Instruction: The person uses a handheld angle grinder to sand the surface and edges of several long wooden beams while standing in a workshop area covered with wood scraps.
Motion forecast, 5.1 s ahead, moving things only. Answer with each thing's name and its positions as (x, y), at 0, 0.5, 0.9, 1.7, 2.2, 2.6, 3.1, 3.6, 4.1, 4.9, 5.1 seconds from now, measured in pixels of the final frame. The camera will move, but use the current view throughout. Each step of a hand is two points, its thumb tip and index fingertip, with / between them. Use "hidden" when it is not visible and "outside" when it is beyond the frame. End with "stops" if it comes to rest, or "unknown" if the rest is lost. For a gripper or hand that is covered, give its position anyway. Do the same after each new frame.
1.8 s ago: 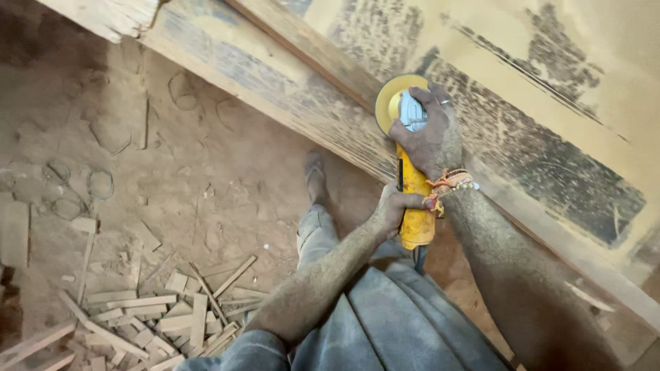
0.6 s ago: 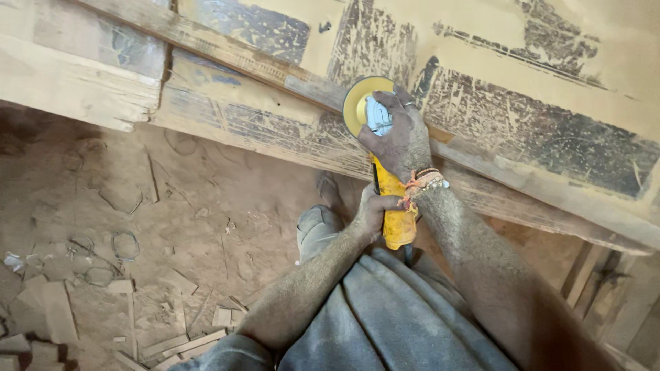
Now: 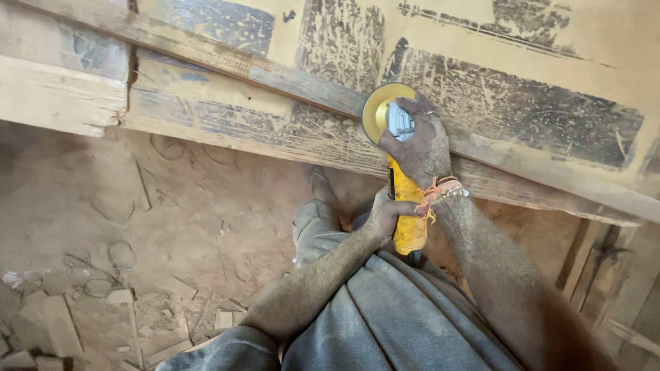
yellow angle grinder: (402, 168) (451, 182) (508, 194) (419, 163) (169, 154) (98, 237) (99, 225) (90, 225) (139, 182) (342, 147) (342, 134)
long wooden beam: (443, 138) (443, 138) (443, 138) (432, 130) (319, 88) (280, 96) (328, 110) (321, 116) (316, 120) (390, 140) (390, 140)
left hand: (419, 209)/(420, 193) (462, 224)/(465, 211) (513, 235)/(514, 214) (430, 221)/(431, 199) (233, 197)/(232, 163) (166, 249)/(157, 220) (161, 240)/(153, 209) (155, 243)/(150, 211) (192, 214)/(195, 187) (361, 191)/(367, 167) (359, 171)/(365, 153)
right hand: (386, 134)/(401, 101) (442, 148)/(462, 117) (508, 156)/(532, 132) (504, 158)/(527, 145) (329, 118)/(338, 81) (312, 131)/(316, 97) (434, 149)/(419, 126) (400, 150)/(412, 117) (339, 159)/(356, 113) (321, 118)/(339, 78) (318, 102)/(334, 63)

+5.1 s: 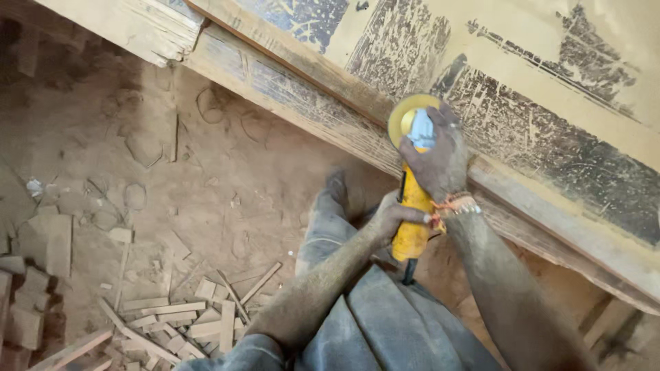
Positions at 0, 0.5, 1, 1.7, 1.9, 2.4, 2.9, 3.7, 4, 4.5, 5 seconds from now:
yellow angle grinder: (417, 177) (351, 145) (224, 104) (154, 81) (174, 97) (256, 130) (323, 171) (354, 217) (388, 242) (472, 286) (552, 318)
left hand: (424, 217)/(431, 199) (365, 183)/(372, 171) (244, 144)/(257, 132) (184, 123)/(199, 108) (203, 137)/(215, 128) (268, 173)/(282, 158) (328, 212)/(339, 200) (347, 256)/(360, 244) (380, 281)/(391, 266) (463, 324)/(467, 314) (549, 359)/(549, 348)
right hand: (403, 141)/(429, 111) (330, 107)/(352, 71) (191, 67)/(205, 24) (100, 38)/outside (130, 54)/(139, 8) (225, 89)/(246, 52) (307, 134)/(330, 103) (350, 179)/(378, 155) (388, 207)/(416, 185) (478, 254)/(511, 233) (559, 284)/(593, 267)

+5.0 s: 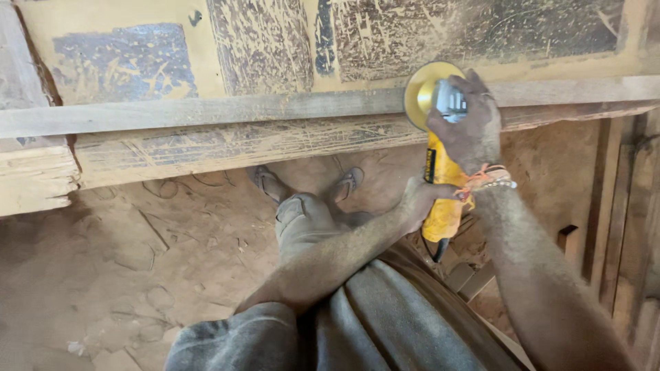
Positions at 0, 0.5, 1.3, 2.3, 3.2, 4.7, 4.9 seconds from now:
yellow angle grinder: (444, 153) (445, 144) (244, 147) (100, 259) (124, 267) (156, 171) (96, 193)
long wooden beam: (397, 101) (397, 101) (397, 101) (316, 122) (302, 116) (430, 67) (430, 67)
left hand: (459, 192)/(462, 182) (461, 184)/(463, 167) (287, 174)/(287, 157) (163, 277)/(159, 246) (186, 271)/(179, 243) (196, 196)/(197, 170) (140, 211)/(144, 185)
right hand: (432, 116)/(453, 81) (432, 108)/(452, 69) (196, 132)/(186, 87) (312, 154)/(321, 96) (299, 135)/(302, 96) (114, 169)/(118, 111) (45, 197)/(42, 136)

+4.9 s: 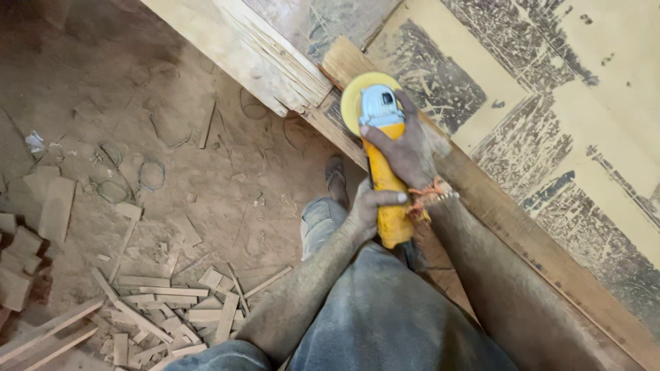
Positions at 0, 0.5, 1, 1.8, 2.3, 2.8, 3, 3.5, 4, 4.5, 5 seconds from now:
yellow angle grinder: (384, 155) (358, 154) (426, 210) (539, 281) (571, 263) (517, 225) (477, 201) (365, 140) (344, 134) (419, 206) (469, 260)
left hand: (401, 196)/(405, 176) (376, 188)/(386, 167) (436, 252)/(444, 229) (535, 324)/(534, 308) (576, 303)/(578, 289) (518, 262)/(517, 252) (480, 240)/(482, 229) (374, 179)/(382, 173) (349, 172)/(359, 164) (409, 242)/(416, 235) (451, 288)/(455, 284)
right hand: (365, 131)/(399, 92) (335, 130)/(367, 87) (411, 187)/(449, 152) (549, 260)/(592, 249) (590, 231)/(621, 216) (523, 189)/(551, 164) (478, 168)/(504, 139) (349, 103)/(373, 65) (328, 94)/(357, 53) (423, 173)/(454, 148) (485, 232)/(518, 215)

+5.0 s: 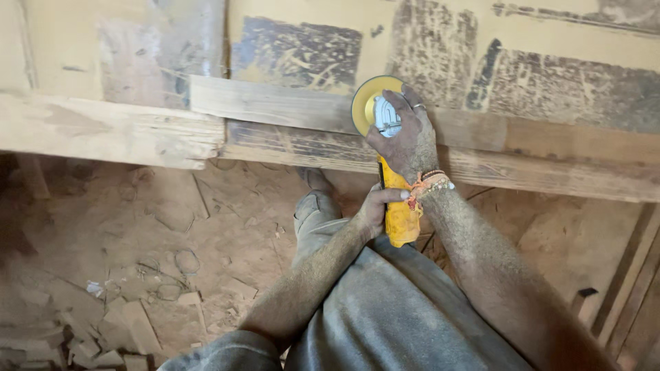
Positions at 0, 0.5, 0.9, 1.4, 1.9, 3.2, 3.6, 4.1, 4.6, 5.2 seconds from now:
yellow angle grinder: (392, 162) (477, 164) (552, 185) (452, 184) (293, 179) (530, 208) (563, 213) (571, 223) (424, 199) (479, 205)
left hand: (405, 195)/(414, 188) (481, 197)/(489, 200) (555, 217)/(560, 216) (463, 220)/(469, 212) (318, 208)/(328, 191) (525, 239)/(532, 235) (557, 243)/(562, 246) (573, 256)/(576, 253) (434, 229)/(435, 214) (482, 239)/(485, 228)
right hand: (372, 131)/(388, 93) (468, 129)/(487, 95) (543, 147)/(569, 116) (434, 157)/(445, 125) (257, 163)/(256, 125) (527, 174)/(546, 143) (564, 178)/(587, 149) (567, 189)/(588, 161) (403, 178)/(415, 144) (467, 175)/(481, 144)

